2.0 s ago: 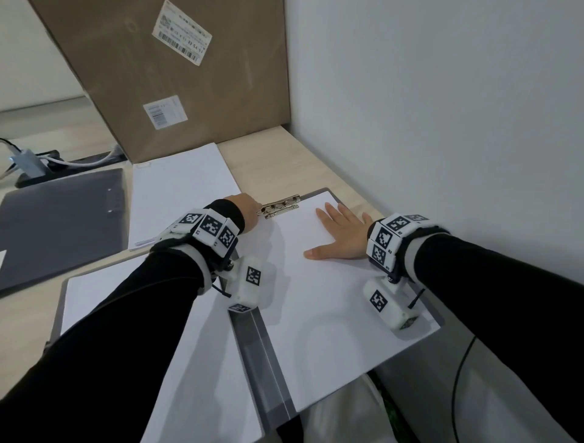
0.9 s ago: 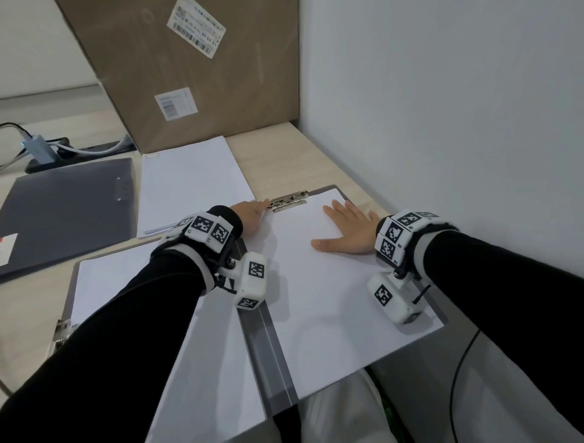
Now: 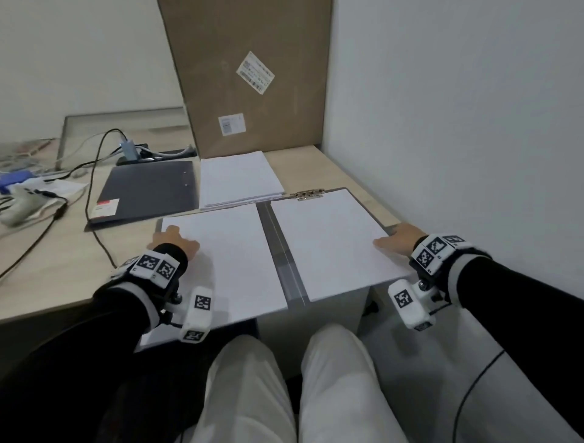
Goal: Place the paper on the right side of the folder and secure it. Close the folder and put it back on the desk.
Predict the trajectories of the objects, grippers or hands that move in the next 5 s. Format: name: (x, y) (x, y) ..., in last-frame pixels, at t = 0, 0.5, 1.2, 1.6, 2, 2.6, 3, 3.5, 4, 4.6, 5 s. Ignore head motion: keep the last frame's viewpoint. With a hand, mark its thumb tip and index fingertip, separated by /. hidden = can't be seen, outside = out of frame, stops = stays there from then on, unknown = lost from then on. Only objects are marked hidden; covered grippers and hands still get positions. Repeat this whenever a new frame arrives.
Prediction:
gray clip folder: (281, 251) (283, 255) (284, 226) (326, 214) (342, 207) (343, 184) (326, 155) (312, 159) (310, 162) (317, 164) (317, 164)
left hand: (190, 245)/(174, 233) (166, 252)/(138, 242) (214, 177)/(220, 148) (320, 114)/(293, 133) (330, 189)/(315, 209) (304, 228)/(303, 231) (295, 183)/(294, 182) (294, 173)/(289, 178) (279, 171)/(282, 172) (125, 198)/(125, 196) (114, 213)/(100, 213)
right hand: (375, 242)/(386, 243) (387, 240)/(392, 241) (378, 185)/(379, 179) (382, 139)/(367, 181) (380, 213)/(371, 214) (390, 195)/(380, 174) (370, 161)/(368, 158) (349, 163)/(347, 160) (344, 163)/(350, 167) (209, 183)/(214, 183) (174, 200)/(189, 192)

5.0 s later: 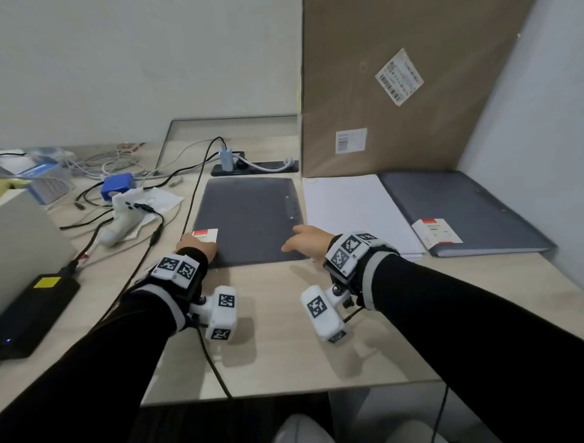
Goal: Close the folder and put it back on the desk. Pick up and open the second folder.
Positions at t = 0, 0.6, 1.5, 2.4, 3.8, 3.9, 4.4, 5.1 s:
gray clip folder: (248, 219) (242, 199) (412, 243) (527, 294) (428, 337) (432, 346) (503, 390) (484, 390)
left hand: (212, 249)/(196, 243) (207, 211)/(209, 210) (358, 294)/(342, 262) (462, 328)/(446, 324) (269, 378)/(249, 377) (274, 388)/(249, 378) (319, 377)/(306, 311) (310, 382)/(324, 334)
right hand: (284, 247)/(297, 231) (279, 239)/(293, 236) (509, 279)/(513, 263) outside (418, 368)/(424, 305) (430, 380)/(436, 314) (519, 441)/(509, 355) (399, 379)/(397, 302)

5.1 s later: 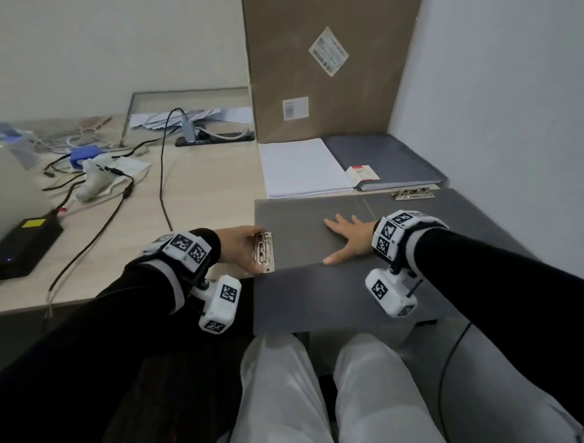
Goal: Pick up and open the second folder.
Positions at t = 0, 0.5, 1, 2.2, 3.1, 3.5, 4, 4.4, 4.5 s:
gray clip folder: (379, 260) (379, 260) (368, 279) (368, 268) stops
left hand: (259, 266)/(270, 239) (275, 229)/(266, 229) (252, 215)/(250, 214) (373, 232)/(359, 206) (373, 231)/(359, 208) (373, 231)/(359, 208) (368, 222)/(352, 201) (297, 178)/(287, 171) (278, 179)/(265, 172)
right hand: (324, 262)/(327, 218) (324, 265)/(326, 221) (302, 280)/(310, 232) (375, 225)/(375, 194) (395, 182)/(393, 186) (423, 208)/(424, 194) (414, 197)/(416, 181) (349, 177)/(347, 165) (335, 181)/(335, 166)

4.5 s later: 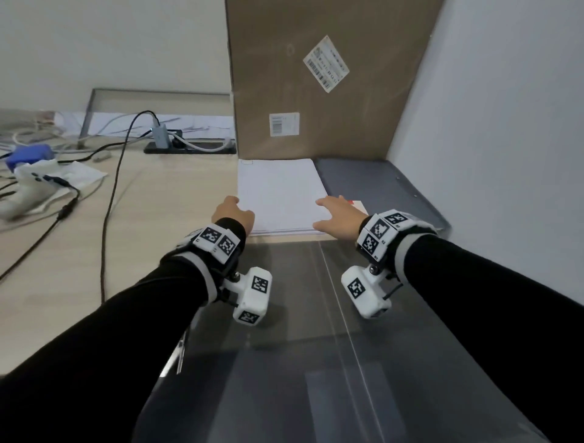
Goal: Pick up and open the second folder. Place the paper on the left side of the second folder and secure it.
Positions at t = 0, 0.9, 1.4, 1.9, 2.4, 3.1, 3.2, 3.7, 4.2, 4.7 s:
white paper sheaf with a corner mark: (282, 195) (283, 193) (284, 192) (280, 182) (307, 140) (291, 171) (298, 182) (260, 293) (256, 314) (255, 330)
left hand: (248, 213)/(236, 201) (246, 205)/(238, 198) (252, 200)/(244, 204) (246, 201)/(247, 197) (234, 205)/(238, 183) (229, 215)/(228, 199) (210, 221)/(212, 205) (169, 291)/(183, 267) (175, 302)/(195, 279) (201, 302)/(195, 268)
right hand: (316, 224)/(320, 202) (295, 229)/(311, 212) (295, 228)/(312, 212) (311, 202)/(318, 207) (339, 165)/(331, 153) (329, 199)/(328, 195) (337, 205)/(338, 203) (305, 299)/(315, 291) (301, 321)/(313, 313) (299, 334)/(324, 318)

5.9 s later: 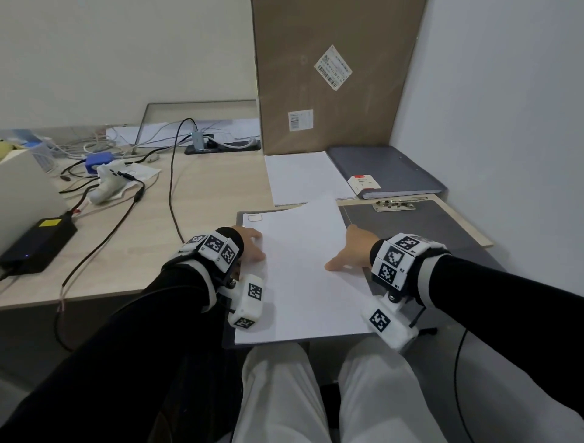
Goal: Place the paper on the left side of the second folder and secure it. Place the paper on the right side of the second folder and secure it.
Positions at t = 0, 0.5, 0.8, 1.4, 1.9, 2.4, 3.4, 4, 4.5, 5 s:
plain white paper sheaf: (307, 176) (307, 176) (307, 176) (307, 176) (307, 176) (307, 176) (307, 176) (311, 171) (302, 145) (380, 180)
left hand: (263, 253)/(257, 233) (264, 253)/(258, 233) (262, 232)/(251, 219) (241, 234)/(245, 238) (252, 270)/(243, 239) (249, 275)/(241, 236) (279, 188)/(275, 189) (290, 182)/(282, 188) (268, 180)/(272, 172) (324, 210)/(321, 201)
right hand: (327, 265)/(348, 244) (279, 270)/(285, 223) (280, 271)/(285, 226) (278, 270)/(285, 226) (278, 270)/(285, 226) (278, 269)/(285, 226) (311, 203)/(322, 181) (311, 205)/(322, 187) (328, 164)/(339, 162) (415, 195)/(416, 190)

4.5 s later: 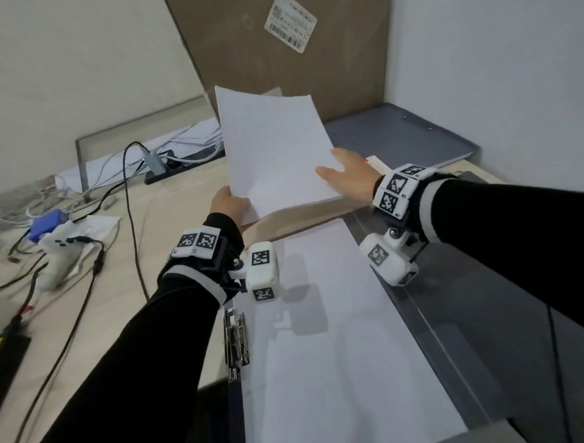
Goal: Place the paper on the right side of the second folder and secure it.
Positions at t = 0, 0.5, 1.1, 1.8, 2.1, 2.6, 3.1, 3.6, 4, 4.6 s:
gray clip folder: (411, 311) (411, 311) (397, 314) (296, 335) stops
plain white paper sheaf: (276, 153) (395, 172) (459, 243) (359, 266) (373, 287) (382, 304) (375, 291) (371, 291) (369, 291) (377, 299)
left hand: (246, 207)/(249, 193) (329, 243)/(321, 223) (392, 291)/(365, 244) (274, 260)/(270, 270) (290, 283)/(285, 271) (298, 293)/(299, 283) (295, 278)/(282, 258) (300, 283)/(278, 252) (299, 283)/(280, 252) (302, 281)/(283, 266)
right hand: (318, 167)/(332, 156) (451, 184)/(448, 173) (535, 244)/(526, 233) (418, 255)/(411, 246) (427, 269)/(415, 266) (446, 265)/(449, 268) (437, 256)/(437, 256) (437, 255)/(434, 252) (437, 257)/(421, 248) (459, 267)/(445, 249)

